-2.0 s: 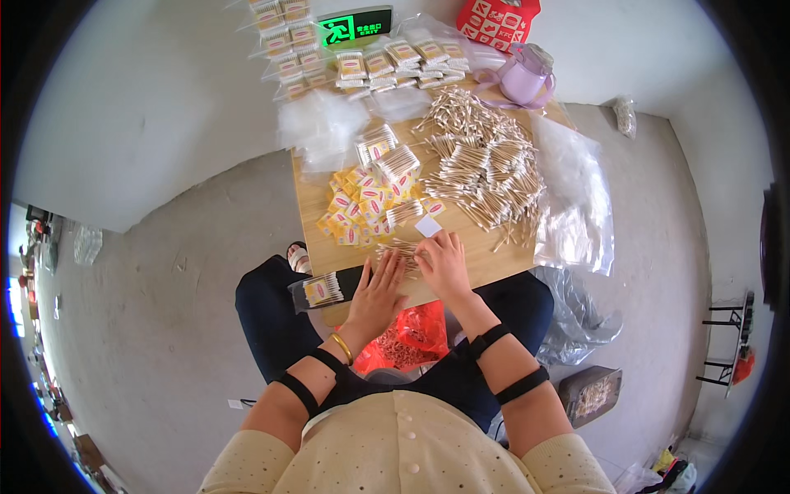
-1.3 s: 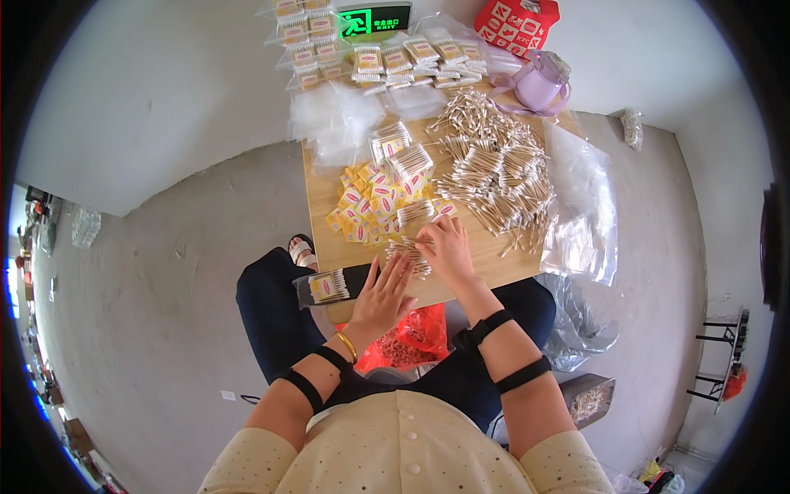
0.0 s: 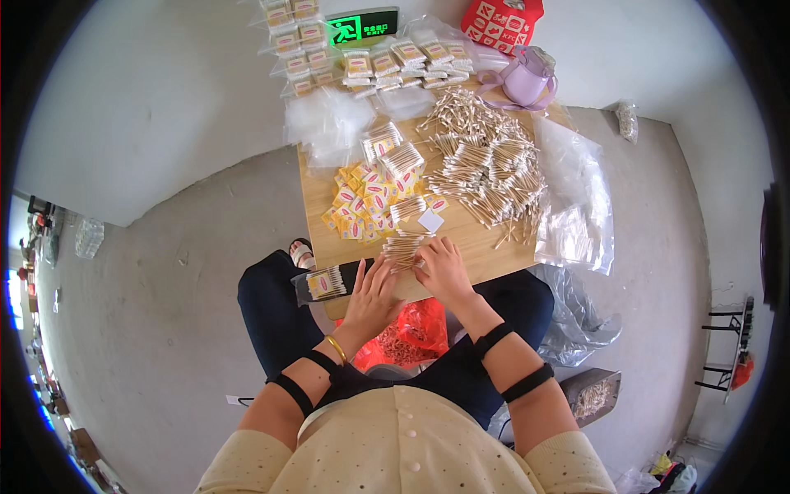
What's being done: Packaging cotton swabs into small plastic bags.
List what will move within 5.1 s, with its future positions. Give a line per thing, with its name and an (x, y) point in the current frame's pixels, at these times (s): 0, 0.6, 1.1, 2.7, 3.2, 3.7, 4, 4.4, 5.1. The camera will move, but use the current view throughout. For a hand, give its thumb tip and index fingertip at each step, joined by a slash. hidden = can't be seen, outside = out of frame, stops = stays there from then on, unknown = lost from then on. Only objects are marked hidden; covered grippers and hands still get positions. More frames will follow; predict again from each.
right hand: (418, 270)/(419, 258) (420, 267)/(419, 259) (426, 273)/(424, 261) (431, 268)/(436, 262) (427, 266)/(431, 261) (439, 266)/(442, 262) (439, 274)/(441, 268) (439, 277)/(440, 270) (435, 260)/(431, 244)

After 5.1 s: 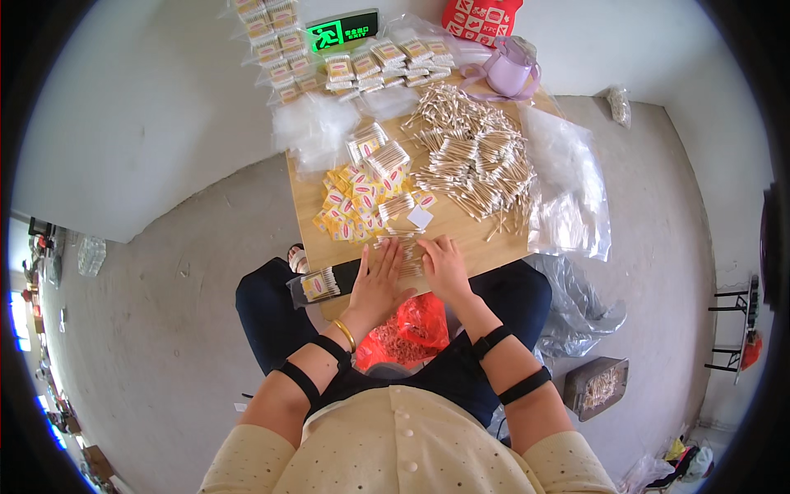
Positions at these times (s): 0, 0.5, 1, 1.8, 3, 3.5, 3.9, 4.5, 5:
left hand: (414, 290)/(399, 246) (416, 275)/(400, 232) (421, 267)/(404, 228) (417, 269)/(396, 228) (395, 296)/(378, 252) (394, 297)/(379, 254) (394, 296)/(382, 257) (395, 298)/(392, 263) (395, 297)/(388, 262)
right hand: (427, 256)/(422, 240) (433, 250)/(428, 231) (431, 243)/(424, 217) (441, 253)/(436, 226) (415, 292)/(407, 274) (412, 284)/(406, 267) (413, 258)/(405, 245) (405, 245)/(406, 242) (417, 260)/(417, 258)

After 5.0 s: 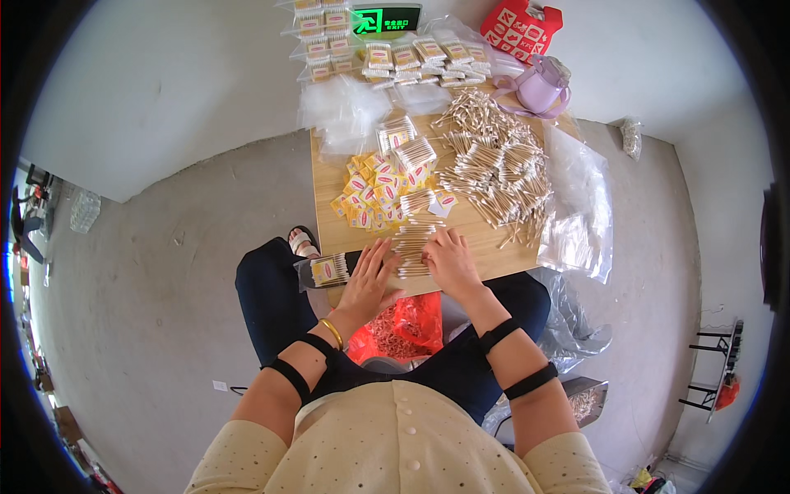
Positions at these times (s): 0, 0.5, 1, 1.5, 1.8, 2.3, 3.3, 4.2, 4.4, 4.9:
right hand: (428, 258)/(428, 255) (437, 261)/(428, 252) (436, 268)/(427, 256) (435, 289)/(428, 274) (430, 296)/(420, 278) (427, 290)/(421, 275) (429, 255)/(426, 249) (426, 283)/(423, 277) stops

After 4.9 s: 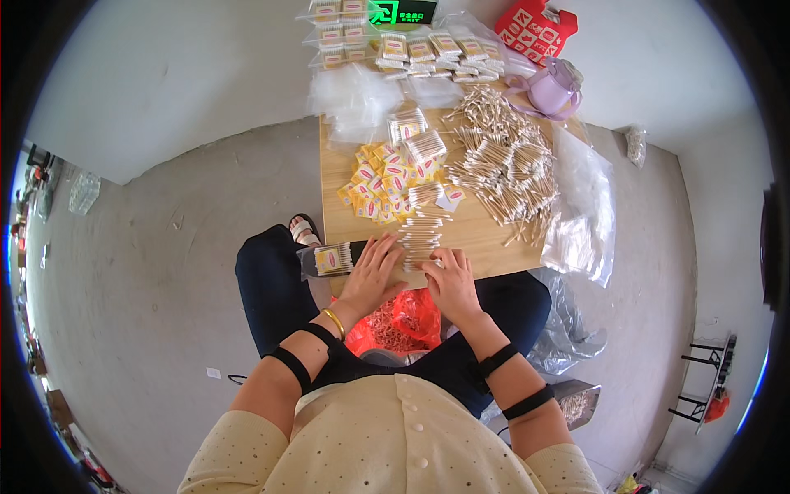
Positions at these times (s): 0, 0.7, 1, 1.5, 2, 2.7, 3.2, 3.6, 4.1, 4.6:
small bunch of cotton swabs: (422, 245) (419, 246) (417, 248) (417, 249) (415, 251) (418, 257) (410, 258) stops
left hand: (404, 284)/(401, 250) (404, 285)/(400, 250) (404, 285)/(399, 250) (405, 286)/(400, 249) (405, 285)/(400, 251) (406, 284)/(399, 242) (416, 281)/(393, 234) (414, 288)/(405, 242) (416, 286)/(394, 238) (394, 294)/(391, 261)
right hand: (430, 277)/(423, 269) (432, 260)/(425, 251) (431, 260)/(425, 252) (432, 255)/(423, 246) (431, 250)/(422, 242) (440, 248)/(432, 233) (411, 280)/(431, 238) (401, 279)/(426, 237) stops

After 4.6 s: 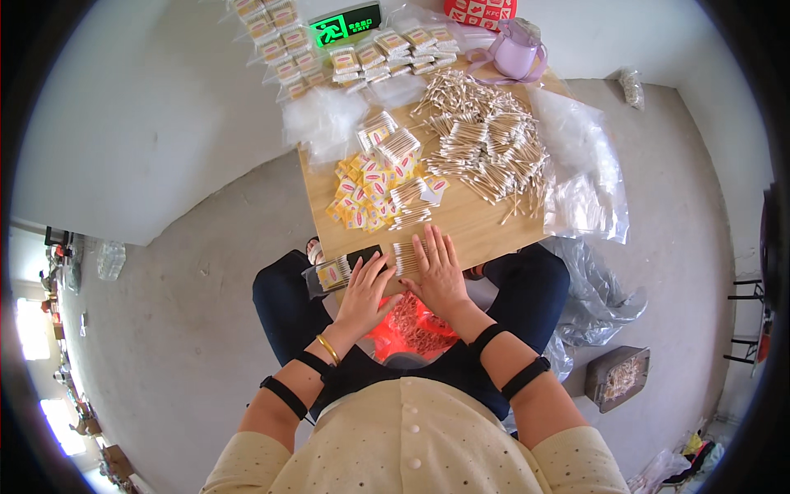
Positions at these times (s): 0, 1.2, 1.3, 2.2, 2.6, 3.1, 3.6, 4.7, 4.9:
small bunch of cotton swabs: (407, 258) hidden hidden (408, 259) (393, 261) (373, 262) (362, 267) (349, 272) (346, 273)
left hand: (401, 296)/(392, 264) (404, 302)/(394, 263) (405, 302)/(393, 263) (411, 287)/(392, 249) (334, 260)/(314, 245) (313, 253)/(325, 266) (317, 254)/(331, 268) stops

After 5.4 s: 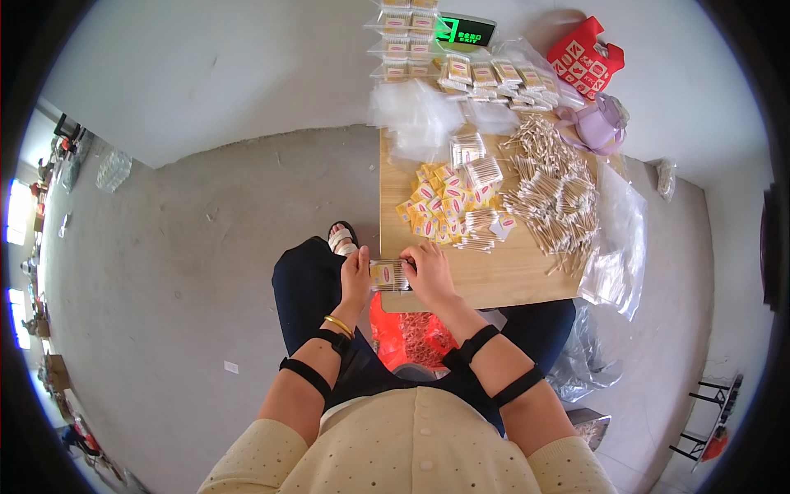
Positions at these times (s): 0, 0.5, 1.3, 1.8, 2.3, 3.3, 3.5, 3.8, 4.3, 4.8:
left hand: (364, 247)/(371, 260) (371, 251)/(370, 259) (371, 264)/(369, 259) (370, 266)/(368, 257) (373, 271)/(370, 259) (385, 267)/(375, 246) (387, 264)/(380, 249) (399, 258)/(393, 243) (479, 253)/(474, 217) (480, 246)/(473, 222)
right hand: (403, 266)/(405, 258) (404, 261)/(407, 257) (403, 262)/(403, 257) (403, 261)/(403, 257) (403, 262)/(403, 257) (455, 281)/(453, 276) (455, 285)/(454, 281) (471, 280)/(478, 258) (484, 266)/(500, 239) (489, 271)/(503, 249)

